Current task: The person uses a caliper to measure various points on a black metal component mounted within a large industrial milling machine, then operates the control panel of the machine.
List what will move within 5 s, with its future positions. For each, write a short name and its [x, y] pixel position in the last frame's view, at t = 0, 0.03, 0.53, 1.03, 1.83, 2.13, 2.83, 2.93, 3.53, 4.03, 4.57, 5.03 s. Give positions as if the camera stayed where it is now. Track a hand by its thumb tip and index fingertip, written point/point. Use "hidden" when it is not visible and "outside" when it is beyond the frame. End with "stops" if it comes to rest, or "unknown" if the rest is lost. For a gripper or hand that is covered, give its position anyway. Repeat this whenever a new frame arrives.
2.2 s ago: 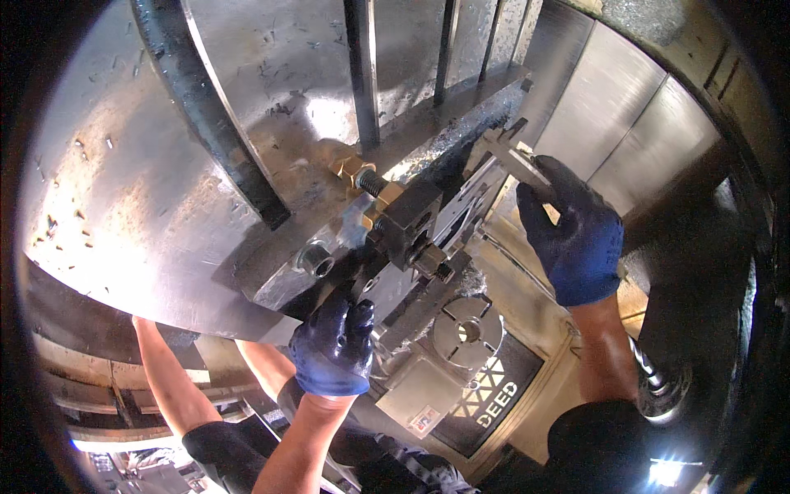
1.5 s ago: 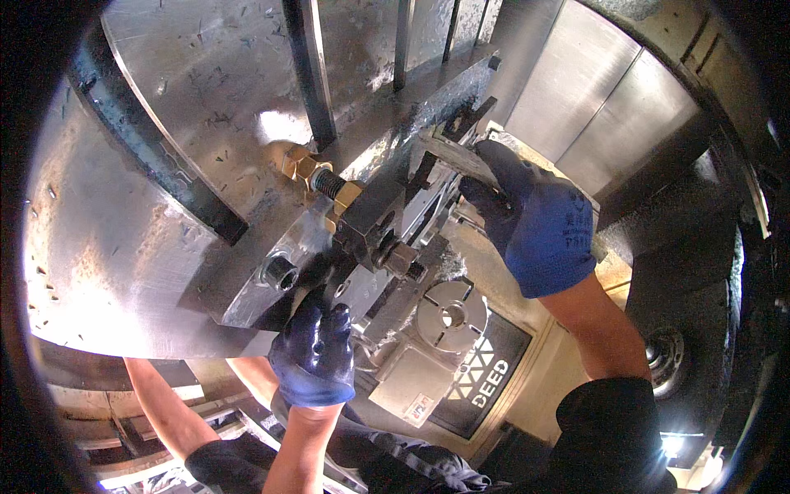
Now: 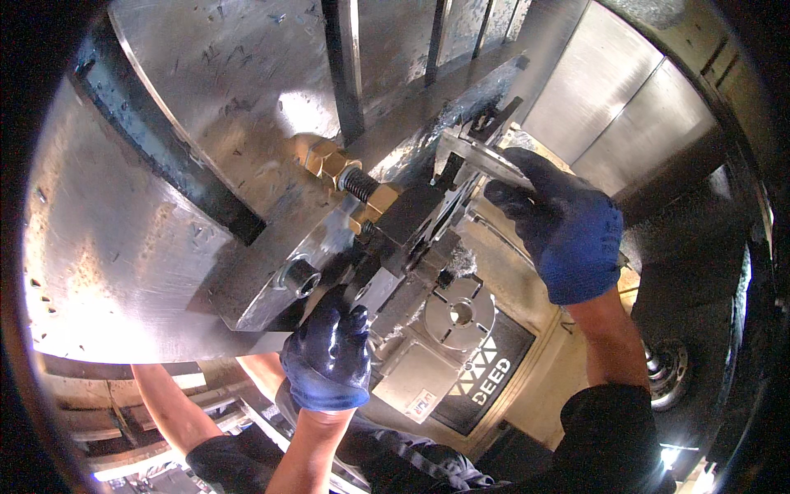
steel vernier caliper: [499, 168] [500, 168] [472, 172] [429, 175] [452, 172] [475, 137] [507, 238] [497, 257] [423, 305] [391, 332] [375, 355] [371, 356]
left hand: [357, 314]/[344, 298] [357, 314]/[343, 298] [345, 318]/[336, 291] [337, 319]/[321, 304] [327, 322]/[307, 291] [321, 323]/[315, 302] [320, 323]/[306, 303] [322, 327]/[306, 306] [327, 323]/[322, 313] [321, 329]/[312, 312] [357, 323]/[356, 288] [449, 243]/[461, 237]
right hand: [514, 201]/[513, 163] [513, 201]/[513, 162] [452, 202]/[454, 169] [445, 181]/[422, 172] [442, 192]/[427, 173] [450, 172]/[435, 153] [490, 259]/[474, 238] [482, 277]/[463, 258] [418, 323]/[419, 301] [396, 338]/[372, 326] [374, 366]/[357, 354] [375, 361]/[361, 354]

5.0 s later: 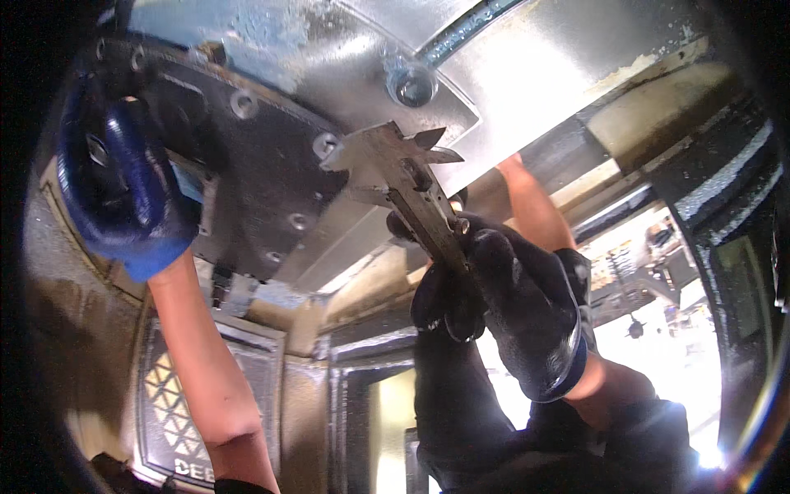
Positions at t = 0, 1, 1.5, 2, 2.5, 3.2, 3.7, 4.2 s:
steel vernier caliper: [438, 235] [355, 246] [334, 231] [314, 204] [331, 207] stops
right hand: [493, 229]/[430, 225] [342, 280]/[310, 235] [284, 290]/[304, 195] [227, 284]/[251, 168] [214, 279]/[247, 151] [204, 282]/[243, 141] [200, 297]/[239, 145] [202, 307]/[240, 150]

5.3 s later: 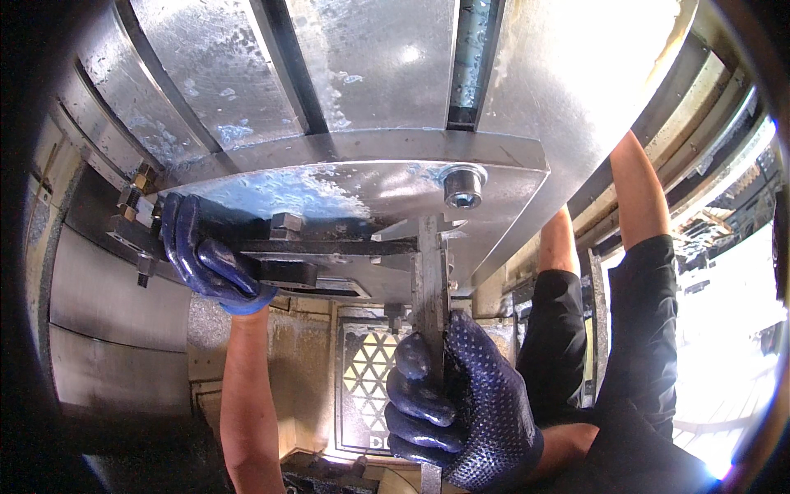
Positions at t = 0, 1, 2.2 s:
steel vernier caliper: [430, 324] [402, 322] [405, 322]
right hand: [375, 417]/[362, 319] [431, 376]/[412, 331] [437, 375]/[400, 325]

